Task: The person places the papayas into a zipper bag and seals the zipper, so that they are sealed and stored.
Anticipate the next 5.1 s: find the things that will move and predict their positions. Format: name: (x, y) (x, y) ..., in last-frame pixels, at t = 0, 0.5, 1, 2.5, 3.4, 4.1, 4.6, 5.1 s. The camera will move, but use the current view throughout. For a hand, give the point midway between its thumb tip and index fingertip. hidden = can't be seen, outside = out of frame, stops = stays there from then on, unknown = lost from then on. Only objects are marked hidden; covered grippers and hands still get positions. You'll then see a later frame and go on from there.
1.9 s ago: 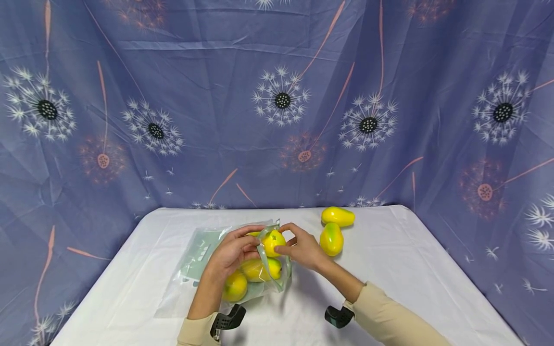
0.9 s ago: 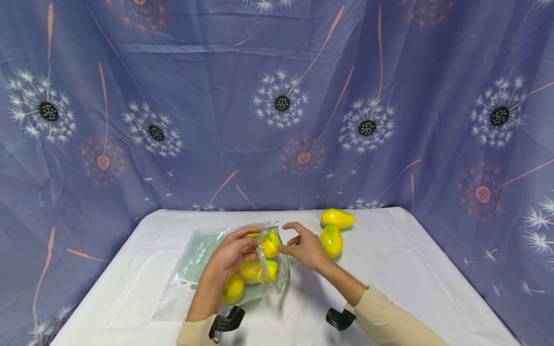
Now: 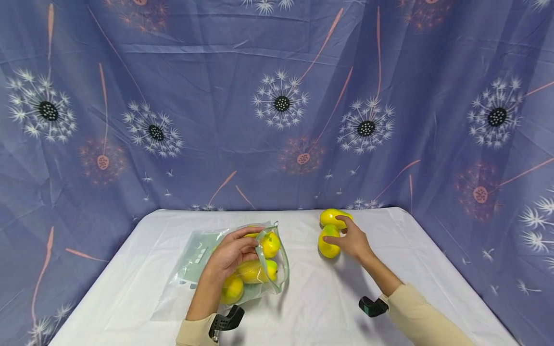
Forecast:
yellow-green papaya: (329, 241) (330, 242) (329, 241) (313, 237) (301, 247) (294, 263) (287, 271) (282, 272)
right hand: (332, 228) (333, 239) (332, 239) (316, 237) (306, 246) (303, 258) (293, 262) (288, 265)

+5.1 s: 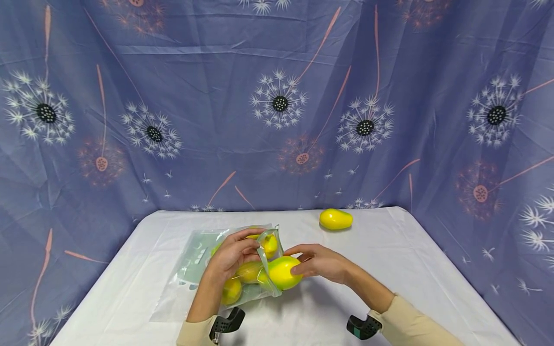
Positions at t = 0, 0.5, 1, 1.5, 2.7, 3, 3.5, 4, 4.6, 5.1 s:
yellow-green papaya: (280, 273) (273, 275) (271, 278) (264, 283) (255, 283) stops
right hand: (287, 266) (279, 268) (283, 271) (281, 277) (290, 253) (307, 228) (331, 209) (344, 211) (342, 218) (343, 220)

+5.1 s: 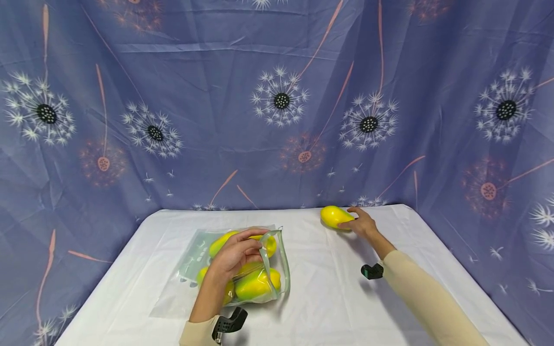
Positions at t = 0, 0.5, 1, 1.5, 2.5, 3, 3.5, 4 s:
yellow papaya: (338, 217) (337, 217) (341, 216) (330, 218) (300, 246) (293, 259) (289, 262) (282, 263)
right hand: (346, 219) (347, 221) (351, 220) (339, 222) (311, 249) (304, 260) (299, 264) (291, 266)

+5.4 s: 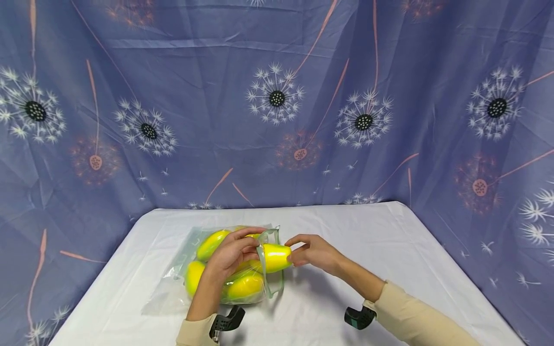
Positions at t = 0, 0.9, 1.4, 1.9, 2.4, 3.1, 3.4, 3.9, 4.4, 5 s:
yellow papaya: (271, 258) (269, 258) (265, 261) (261, 262) (258, 265) (257, 267) (256, 267) (256, 272) stops
yellow-green papaya: (199, 281) (197, 281) (191, 282) (187, 283) (184, 283) stops
yellow-green papaya: (214, 245) (211, 246) (207, 245) (203, 245) stops
left hand: (261, 237) (262, 238) (262, 238) (263, 239) (264, 239) (264, 239) (265, 240) (265, 241) (270, 244) (275, 250)
right hand: (286, 254) (284, 255) (277, 256) (273, 259) (271, 262) (268, 266) (268, 267) (273, 264) (283, 258) (287, 256)

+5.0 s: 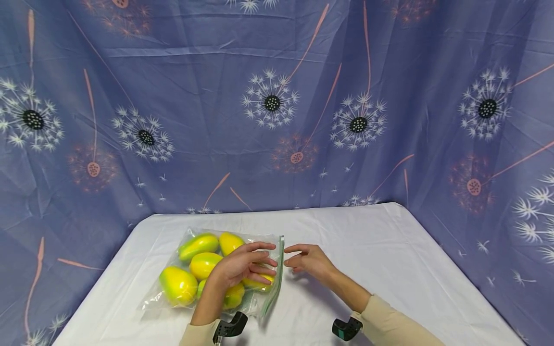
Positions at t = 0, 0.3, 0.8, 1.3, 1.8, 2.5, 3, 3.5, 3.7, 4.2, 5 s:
left hand: (272, 253) (274, 253) (275, 234) (280, 224) (278, 231) (277, 235) (278, 234) (276, 232) (276, 232) (275, 229) (269, 220)
right hand: (284, 259) (286, 258) (290, 254) (289, 254) (289, 254) (290, 250) (285, 241) (280, 236) (279, 236) (277, 234) (276, 244)

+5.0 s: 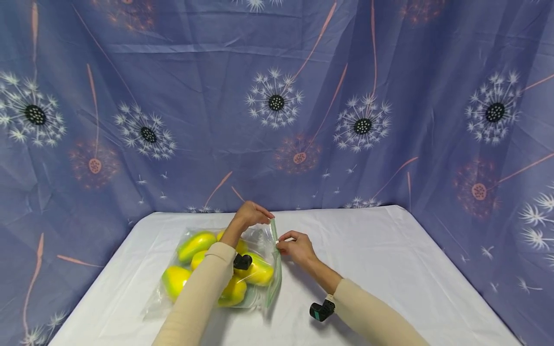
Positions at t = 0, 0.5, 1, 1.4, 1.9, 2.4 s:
left hand: (271, 221) (265, 214) (264, 211) (261, 207) (257, 205) (256, 208)
right hand: (277, 245) (276, 262) (277, 275) (280, 288) (283, 298) (283, 300)

